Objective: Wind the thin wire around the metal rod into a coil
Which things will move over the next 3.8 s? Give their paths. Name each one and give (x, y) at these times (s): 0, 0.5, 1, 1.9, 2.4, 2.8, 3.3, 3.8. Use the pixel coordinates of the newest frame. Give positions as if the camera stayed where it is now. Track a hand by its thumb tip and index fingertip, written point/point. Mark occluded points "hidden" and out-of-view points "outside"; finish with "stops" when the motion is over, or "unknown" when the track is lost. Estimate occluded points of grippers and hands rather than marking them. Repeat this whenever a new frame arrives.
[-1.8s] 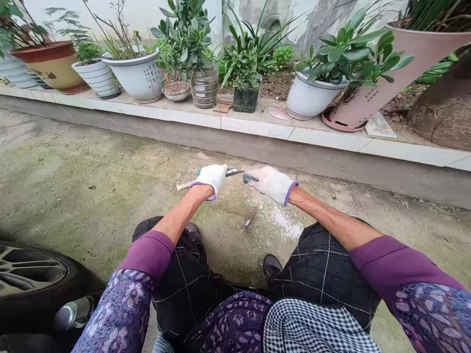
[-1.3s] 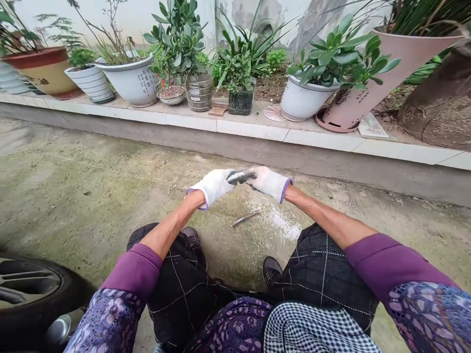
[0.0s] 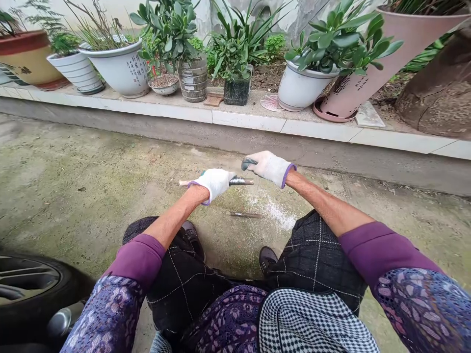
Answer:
wooden rod with silver wire coil: (218, 182) (213, 176) (218, 182) (218, 188) (226, 184) (230, 180) (236, 183) (244, 186)
thin flat stick wound with wire: (246, 215) (239, 216) (246, 218) (231, 226) (225, 228) (238, 232) (248, 234) hidden
left hand: (228, 183)/(229, 183) (224, 173)/(225, 174) (229, 183)/(230, 184) (237, 180)/(234, 181) (244, 181)/(244, 181) (249, 176)/(248, 173) unknown
right hand: (247, 168)/(245, 171) (237, 178)/(233, 181) (246, 170)/(244, 173) (250, 197)/(245, 197) (240, 191)/(247, 192) (254, 187)/(252, 190) (266, 196)/(264, 196) unknown

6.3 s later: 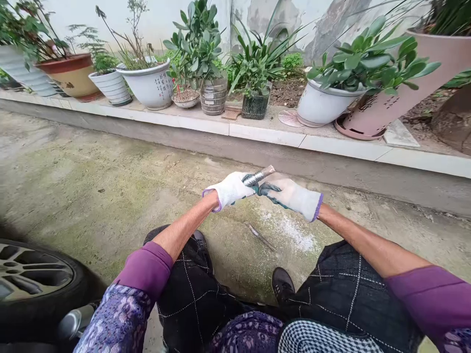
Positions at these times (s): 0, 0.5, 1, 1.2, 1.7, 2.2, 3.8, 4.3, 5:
wooden rod with silver wire coil: (241, 183) (235, 197) (244, 194) (247, 185) (242, 187) (246, 191) (238, 175) (241, 191) (226, 188)
thin flat stick wound with wire: (261, 238) (260, 239) (263, 233) (274, 235) (279, 232) (279, 216) (263, 213) (279, 215) (255, 221)
left hand: (257, 191)/(257, 190) (240, 198)/(242, 199) (260, 197)/(256, 194) (263, 196)/(260, 194) (255, 186)/(253, 188) (261, 195)/(258, 197) (253, 180)/(251, 179) (253, 193)/(253, 194) (236, 186)/(238, 187)
right hand: (264, 192)/(265, 198) (262, 204)/(261, 209) (263, 188)/(260, 190) (264, 186)/(263, 189) (276, 192)/(274, 196) (274, 182)/(268, 183) (263, 187)/(259, 190) (269, 183)/(266, 187) (254, 197)/(253, 200)

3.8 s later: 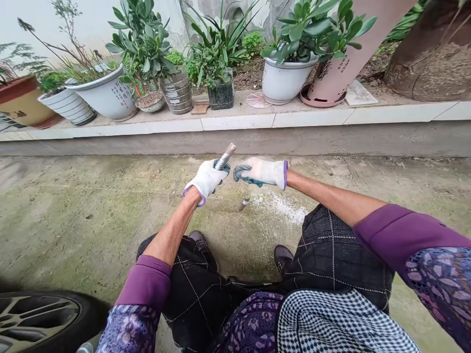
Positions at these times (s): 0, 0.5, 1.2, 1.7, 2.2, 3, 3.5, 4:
wooden rod with silver wire coil: (214, 172) (221, 187) (207, 186) (226, 197) (207, 173) (187, 167) (111, 190) (165, 183)
thin flat stick wound with wire: (244, 203) (260, 201) (240, 212) (255, 199) (240, 205) (255, 191) (271, 191) (289, 191)
left hand: (228, 173)/(227, 173) (233, 186)/(232, 187) (216, 183)/(219, 183) (235, 201)/(232, 203) (221, 173)/(221, 169) (195, 146)/(195, 150) (104, 168)/(105, 173) (175, 164)/(172, 166)
right hand: (239, 178)/(237, 182) (245, 173)/(244, 177) (234, 189)/(235, 192) (238, 189)/(239, 189) (229, 184)/(231, 186) (264, 166)/(262, 169) unknown

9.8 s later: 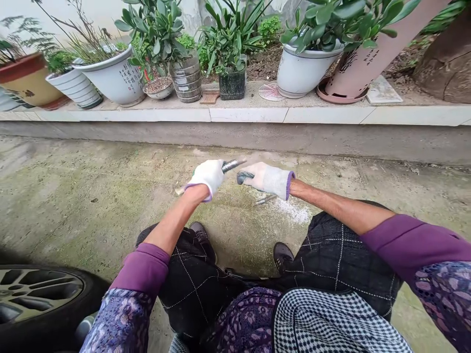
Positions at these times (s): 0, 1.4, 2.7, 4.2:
wooden rod with silver wire coil: (211, 176) (223, 171) (233, 193) (223, 167)
thin flat stick wound with wire: (266, 200) (255, 197) (256, 213) (247, 200)
left hand: (228, 176)/(230, 173) (241, 176)/(240, 174) (244, 198)/(244, 192) (241, 168)/(241, 155)
right hand: (243, 180)/(242, 186) (248, 168)/(246, 173) (252, 181)/(253, 183) (245, 168)/(245, 171)

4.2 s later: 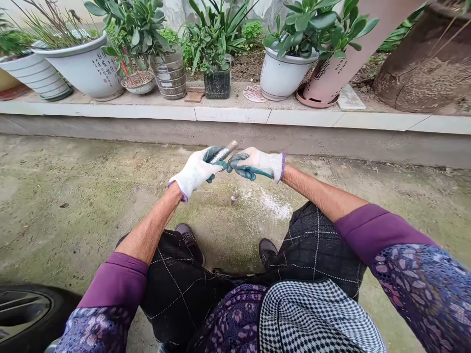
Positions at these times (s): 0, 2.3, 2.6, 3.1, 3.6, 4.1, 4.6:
wooden rod with silver wire coil: (208, 167) (136, 173) (183, 162) (189, 159) (214, 179) (199, 176) (201, 173)
thin flat stick wound with wire: (233, 200) hidden (252, 209) (252, 206) (257, 203) stops
left hand: (226, 168)/(226, 155) (135, 152)/(130, 149) (195, 150)/(191, 145) (208, 155)/(206, 146) (231, 186)/(233, 178) (212, 172)/(213, 171) (218, 169)/(216, 168)

